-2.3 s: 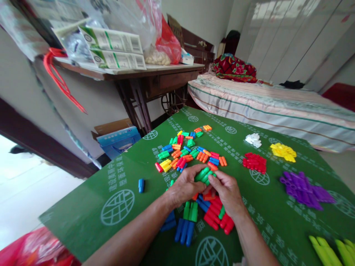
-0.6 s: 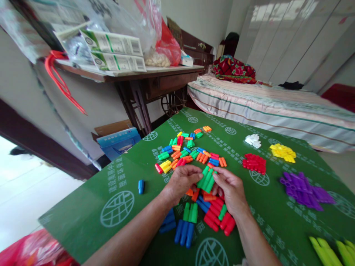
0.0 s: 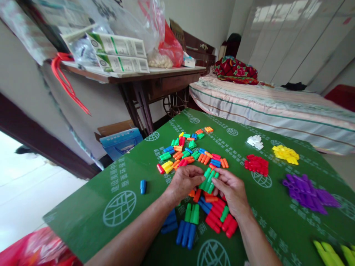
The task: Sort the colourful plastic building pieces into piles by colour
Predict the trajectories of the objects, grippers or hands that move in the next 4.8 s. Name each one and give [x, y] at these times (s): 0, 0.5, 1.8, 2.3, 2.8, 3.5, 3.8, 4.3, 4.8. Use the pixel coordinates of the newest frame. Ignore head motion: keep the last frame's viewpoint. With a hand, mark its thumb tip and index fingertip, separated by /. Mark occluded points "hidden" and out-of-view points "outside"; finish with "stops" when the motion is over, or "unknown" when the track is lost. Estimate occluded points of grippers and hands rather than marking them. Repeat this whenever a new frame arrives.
green block assembly: [209, 180] [210, 180] [210, 180] [210, 180] [210, 180] [211, 179] [210, 179] [212, 175] [215, 173]
green three-tube block: hidden [176, 201] [176, 201] [176, 201] [176, 201] hidden hidden hidden [197, 185]
long green two-tube block: hidden hidden [185, 191] [185, 191] [185, 191] [185, 191] [183, 187] [195, 185] [212, 188]
left hand: [209, 178]/[205, 176] [206, 182]/[203, 183] [179, 191]/[180, 182] [179, 191]/[183, 186] [179, 189]/[180, 190] [185, 211]/[180, 193] [172, 199]/[175, 184] [185, 196]/[190, 178] [194, 192]/[196, 175]
right hand: [212, 179]/[212, 169] [213, 178]/[213, 170] [214, 179]/[214, 170] [214, 179]/[214, 169] [214, 178]/[214, 170] [215, 177]/[216, 169] [215, 177]/[215, 169] [217, 176]/[216, 167] [220, 172]/[221, 165]

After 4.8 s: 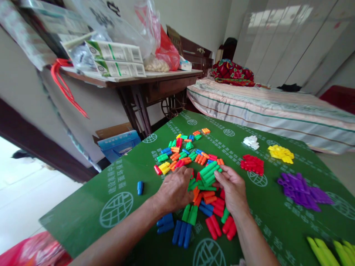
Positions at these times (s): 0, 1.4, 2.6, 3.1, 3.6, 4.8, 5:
green block assembly: [210, 173] [208, 174] [193, 179] [195, 179] [200, 177] [198, 171] [195, 171]
green three-tube block: [193, 185] [196, 180] [181, 184] [184, 183] [191, 183] hidden hidden
left hand: [190, 192]/[192, 175] [199, 189]/[199, 168] [180, 160]/[191, 171] [184, 159]/[194, 171] [197, 167]/[204, 182] [200, 180]/[203, 171] [197, 178]/[203, 168]
right hand: [215, 172]/[216, 165] [213, 172]/[217, 169] [196, 182]/[198, 177] [197, 180]/[197, 177] [207, 177]/[205, 170] [208, 177]/[206, 172] [208, 177]/[206, 173]

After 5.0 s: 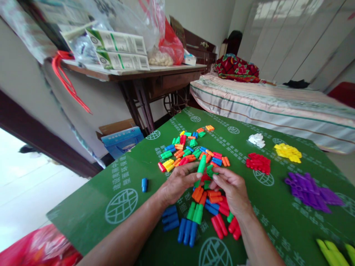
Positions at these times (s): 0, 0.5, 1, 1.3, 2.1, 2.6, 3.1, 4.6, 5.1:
green block assembly: [201, 168] [199, 170] [197, 170] [196, 169] [192, 168] [191, 168] [191, 168] [190, 169] [188, 166]
left hand: [204, 176]/[209, 166] [200, 176]/[205, 166] [196, 176]/[203, 165] [195, 175]/[202, 164] [191, 162]/[199, 163] [189, 160]/[199, 162] [187, 159]/[200, 164] [196, 173]/[200, 169] [195, 169]/[196, 166]
right hand: [214, 175]/[211, 171] [213, 175]/[211, 171] [215, 175]/[213, 171] [215, 175]/[213, 171] [217, 174]/[215, 171] [217, 174]/[214, 171] [217, 175]/[215, 172] [215, 181]/[212, 177] [215, 181]/[212, 179]

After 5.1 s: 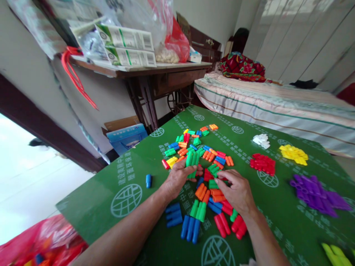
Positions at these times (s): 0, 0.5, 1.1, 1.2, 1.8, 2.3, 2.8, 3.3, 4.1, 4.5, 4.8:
long green two-tube block: [215, 185] [215, 185] [216, 183] [216, 183] [222, 174] [221, 176] [221, 176] [221, 177] [221, 177] [218, 177] [217, 177]
left hand: [199, 167]/[200, 164] [199, 165]/[199, 166] [189, 154]/[196, 157] [188, 153]/[196, 158] [190, 155]/[198, 162] [192, 157]/[198, 161] [192, 158]/[197, 160] [196, 164]/[197, 160] [197, 168]/[196, 166] unknown
right hand: [218, 179]/[216, 177] [218, 181]/[216, 179] [219, 182]/[218, 179] [219, 182]/[218, 180] [224, 177]/[225, 177] [225, 175]/[224, 173] [226, 174]/[225, 172] [225, 175]/[224, 173] [224, 174]/[223, 173] [223, 176]/[222, 174] [222, 176]/[221, 173]

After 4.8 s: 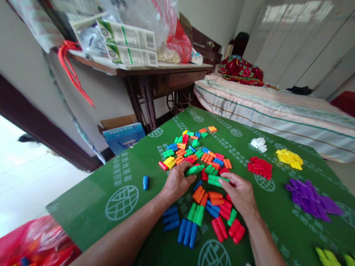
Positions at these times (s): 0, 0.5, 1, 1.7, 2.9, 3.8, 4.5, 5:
green block assembly: [194, 170] [191, 169] [192, 173] [195, 180] [282, 205] hidden [284, 209] [284, 209]
long green two-tube block: [216, 180] [215, 180] [211, 183] [203, 178] hidden hidden hidden hidden
green three-tube block: [211, 170] [211, 170] [211, 170] [211, 170] [211, 170] [211, 170] [211, 167] [282, 200]
right hand: [220, 179]/[220, 176] [219, 180]/[218, 177] [216, 181]/[214, 178] [200, 179]/[207, 169] [279, 200]/[273, 188] [247, 180]/[246, 177] [210, 173]/[209, 167] [280, 203]/[277, 193]

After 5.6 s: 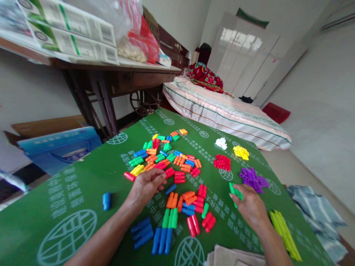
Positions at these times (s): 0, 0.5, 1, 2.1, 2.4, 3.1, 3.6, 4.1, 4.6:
green three-tube block: [170, 218] [170, 218] [170, 219] [224, 191] [227, 193] [229, 196] stops
left hand: [168, 175]/[166, 175] [166, 175]/[165, 177] [166, 174]/[165, 175] [166, 176]/[165, 177] [163, 173]/[162, 175] [151, 167]/[149, 164] [157, 174]/[157, 165] [156, 178]/[161, 171] [156, 177]/[158, 173]
right hand: [232, 194]/[230, 187] [176, 233]/[173, 208] [179, 231]/[172, 209] [223, 195]/[222, 188] [225, 197]/[227, 193] [195, 180]/[194, 175] [195, 179]/[193, 176] [191, 180]/[188, 177] [190, 179]/[186, 180]

